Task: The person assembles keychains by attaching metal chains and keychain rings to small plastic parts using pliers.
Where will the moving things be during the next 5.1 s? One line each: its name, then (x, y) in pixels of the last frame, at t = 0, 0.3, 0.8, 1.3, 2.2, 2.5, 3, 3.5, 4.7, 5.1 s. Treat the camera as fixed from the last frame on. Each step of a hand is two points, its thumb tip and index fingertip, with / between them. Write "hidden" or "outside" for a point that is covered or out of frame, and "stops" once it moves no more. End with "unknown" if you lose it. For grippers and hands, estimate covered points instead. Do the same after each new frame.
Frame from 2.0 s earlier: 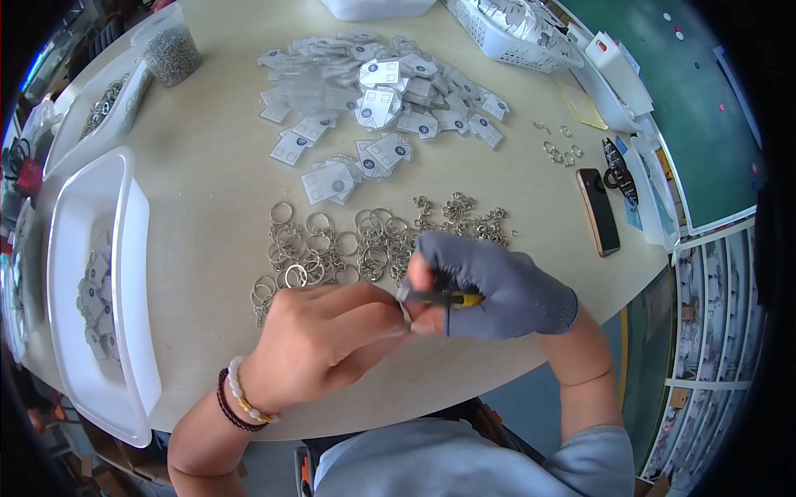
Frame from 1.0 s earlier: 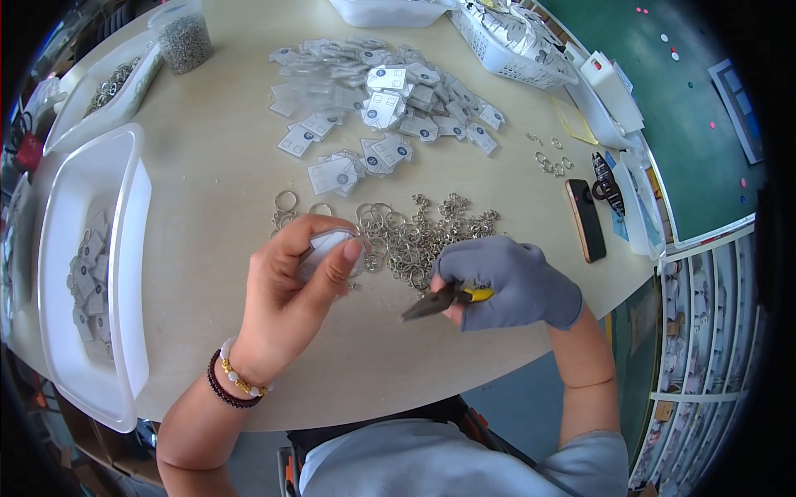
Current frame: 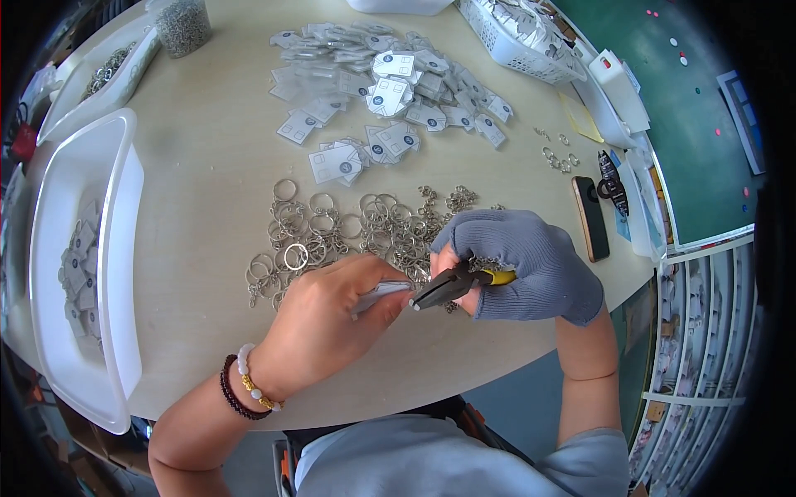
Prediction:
yellow-handled pliers: (458, 281) (460, 285) (493, 223) (433, 274) (452, 222) (400, 296) (391, 294) (383, 282) (411, 285) (420, 286)
house-shaped plastic tag: (381, 294) (383, 296) (365, 269) (355, 285) hidden hidden hidden hidden hidden hidden
metal key ring with chain: hidden hidden hidden (378, 276) (363, 269) (359, 284) (355, 290) (348, 286) (362, 288) (367, 290)
left hand: (400, 304)/(396, 289) (402, 305)/(396, 291) (368, 277)/(375, 250) (336, 295)/(363, 257) (339, 285)/(363, 261) (323, 289)/(349, 268) (333, 287)/(338, 268) (313, 283)/(326, 265) (309, 286)/(337, 258) (302, 283)/(343, 273)
right hand: (457, 297)/(454, 273) (458, 302)/(458, 278) (479, 256)/(454, 244) (444, 283)/(432, 236) (409, 298)/(406, 251) (412, 311)/(411, 253) (390, 313)/(411, 289) (383, 302)/(407, 284) (424, 307)/(454, 289) (433, 311)/(463, 291)

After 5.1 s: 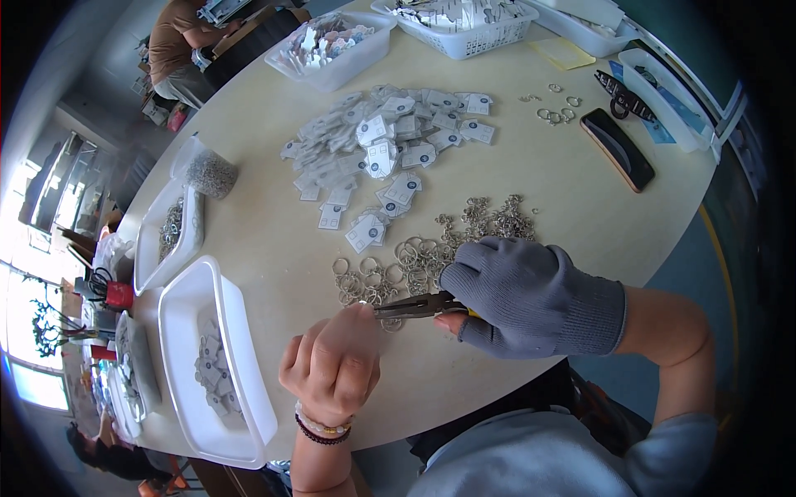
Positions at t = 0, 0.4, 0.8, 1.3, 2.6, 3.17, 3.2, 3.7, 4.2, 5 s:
yellow-handled pliers: (433, 304) (435, 306) (436, 295) (522, 168) (432, 291) (485, 288) (483, 294) (488, 315) (496, 317) (467, 326)
house-shaped plastic tag: (364, 232) (364, 232) (364, 232) (364, 232) (435, 314) (404, 300) (403, 300) (409, 307) (415, 328) (384, 337)
left hand: (354, 329)/(368, 315) (354, 331)/(370, 320) (365, 331)/(373, 307) (177, 354)/(143, 338) (428, 299)/(435, 288) (397, 305)/(403, 297) (397, 306)/(402, 297) (409, 318)/(413, 308) (412, 341)/(423, 326) (386, 347)/(387, 335)
right hand: (450, 319)/(471, 295) (454, 319)/(474, 298) (459, 304)/(475, 276) (530, 179)/(527, 172) (451, 293)/(434, 267) (486, 323)/(471, 331) (488, 332)/(474, 339) (490, 344)/(483, 354) (502, 343)/(504, 347) (478, 353)/(479, 341)

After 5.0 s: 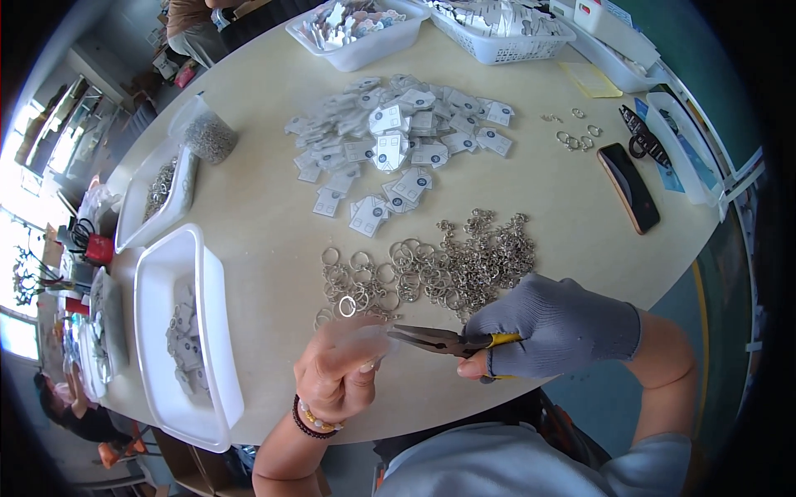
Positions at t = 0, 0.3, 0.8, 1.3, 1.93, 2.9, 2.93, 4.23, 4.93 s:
yellow-handled pliers: (458, 343) (451, 345) (450, 349) (443, 353) (434, 362) (453, 321) (452, 321) (381, 356) (391, 310)
house-shaped plastic tag: (371, 342) (364, 340) (363, 342) (356, 345) hidden (411, 356) (410, 357) hidden (316, 332)
left hand: (372, 353)/(375, 340) (364, 359)/(360, 339) (358, 357)/(362, 341) (363, 359)/(361, 348) (397, 353)/(414, 332) (405, 375)/(410, 349) (410, 376)/(415, 349) (353, 376)/(363, 362) (338, 329)/(327, 313)
right hand: (466, 372)/(466, 358) (455, 381)/(459, 359) (458, 374)/(459, 361) (446, 386)/(448, 387) (446, 338)/(439, 328) (452, 353)/(453, 340) (450, 353)/(451, 341) (381, 370)/(375, 355) (365, 340)/(366, 321)

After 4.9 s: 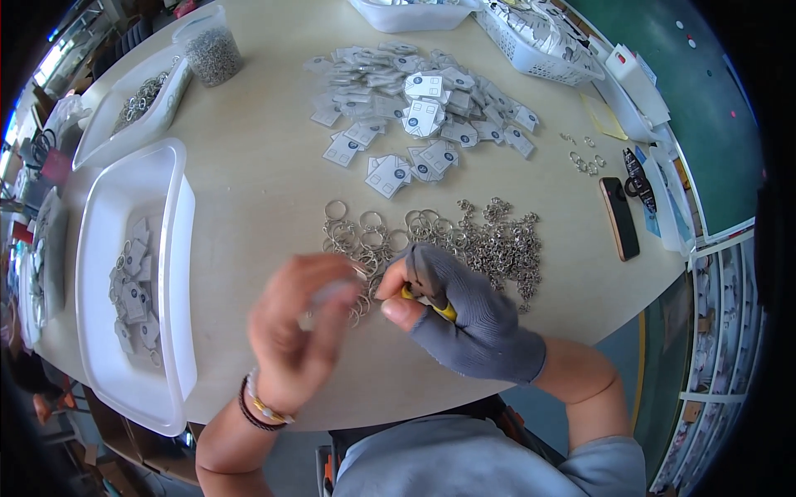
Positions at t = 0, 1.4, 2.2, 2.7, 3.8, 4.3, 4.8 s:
yellow-handled pliers: (425, 281) (502, 233) (470, 214) (405, 291) (387, 297) (407, 289) (410, 293)
house-shaped plastic tag: (331, 296) (390, 303) (345, 291) (330, 291) (306, 289) (299, 294) (310, 296)
metal key ring with chain: hidden (426, 270) (380, 278) (353, 296) (350, 309) (353, 311) (357, 310)
left hand: (354, 296)/(348, 274) (384, 308)/(387, 292) (351, 299)/(355, 270) (336, 310)/(338, 284) (311, 290)/(325, 276) (305, 295)/(316, 271) (311, 299)/(332, 276)
right hand: (388, 313)/(392, 290) (439, 283)/(445, 263) (475, 259)/(436, 228) (423, 310)/(404, 255) (383, 329)/(399, 289) (411, 324)/(433, 270) (417, 324)/(442, 279)

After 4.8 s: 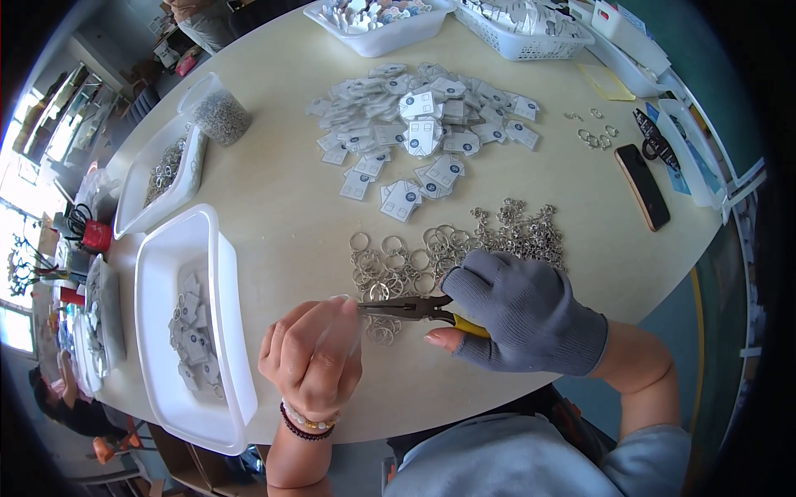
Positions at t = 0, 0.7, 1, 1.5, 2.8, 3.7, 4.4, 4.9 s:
yellow-handled pliers: (429, 308) (572, 187) (539, 204) (570, 164) (567, 189) (482, 285) (460, 284) (406, 246)
house-shaped plastic tag: (400, 200) (400, 200) (400, 200) (397, 197) (382, 285) (431, 323) (362, 299) (309, 278)
left hand: (344, 325)/(353, 305) (161, 332)/(136, 305) (342, 252)/(329, 197) (398, 218)/(398, 178) (392, 296)/(372, 255) (438, 328)/(440, 315) (413, 317)/(412, 302) (316, 265)/(326, 258)
right hand: (438, 336)/(458, 291) (569, 200)/(568, 194) (548, 215)/(549, 197) (571, 183)/(560, 178) (567, 204)/(567, 196) (471, 311)/(464, 288) (428, 300)/(434, 292) (429, 253)/(431, 234)

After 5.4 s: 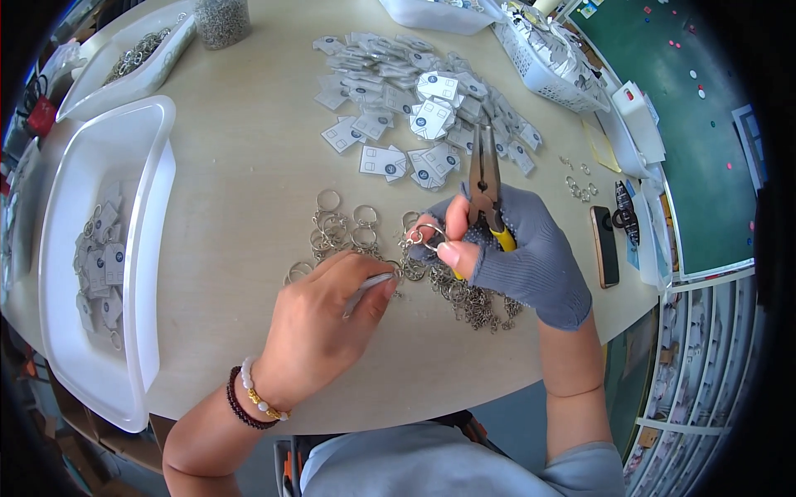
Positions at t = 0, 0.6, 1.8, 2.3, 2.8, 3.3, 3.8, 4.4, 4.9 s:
yellow-handled pliers: (486, 199) (488, 234) (431, 295) (417, 290) (428, 291) (561, 207) (533, 208) (549, 221) (503, 291)
house-shaped plastic tag: (442, 159) (442, 159) (442, 159) (442, 159) (442, 159) (442, 159) (442, 159) (444, 176) (450, 316)
metal key ring with chain: (428, 236) (430, 269) (381, 294) (356, 299) (365, 296) (77, 203) hidden hidden hidden
left hand: (384, 290)/(383, 277) (382, 289)/(381, 273) (340, 303)/(363, 270) (326, 283)/(353, 252) (330, 293)/(360, 261) (55, 246)/(30, 201) (405, 187)/(400, 148) (444, 197)/(434, 183) (433, 335)/(462, 317)
right hand: (442, 252)/(455, 242) (448, 284)/(456, 272) (439, 319)/(444, 287) (419, 320)/(432, 282) (430, 318)/(457, 287) (556, 215)/(556, 207) (530, 218)/(534, 209) (530, 235)/(534, 238) (488, 320)/(493, 306)

